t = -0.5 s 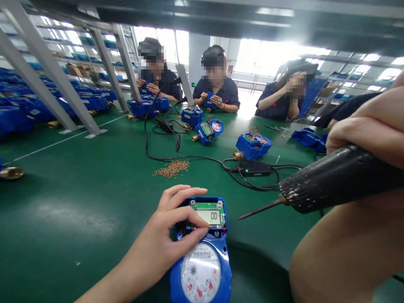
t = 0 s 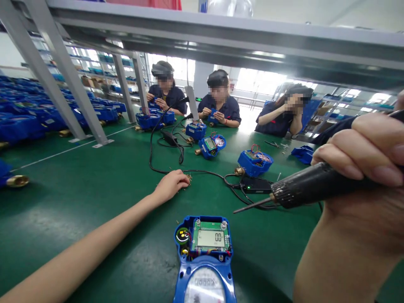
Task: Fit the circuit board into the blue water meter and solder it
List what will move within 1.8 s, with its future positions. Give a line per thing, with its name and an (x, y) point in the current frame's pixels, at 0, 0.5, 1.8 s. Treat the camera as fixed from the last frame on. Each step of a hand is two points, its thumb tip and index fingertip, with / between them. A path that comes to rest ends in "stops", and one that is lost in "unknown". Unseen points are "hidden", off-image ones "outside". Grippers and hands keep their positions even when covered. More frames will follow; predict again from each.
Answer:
black electric screwdriver: hidden (294, 157) (205, 124)
blue water meter with LCD board: (205, 265) (205, 265) (215, 261)
small brass screw: hidden (186, 189) (155, 212)
left hand: (191, 182)/(189, 181) (182, 189)/(187, 193) (194, 268)/(197, 203)

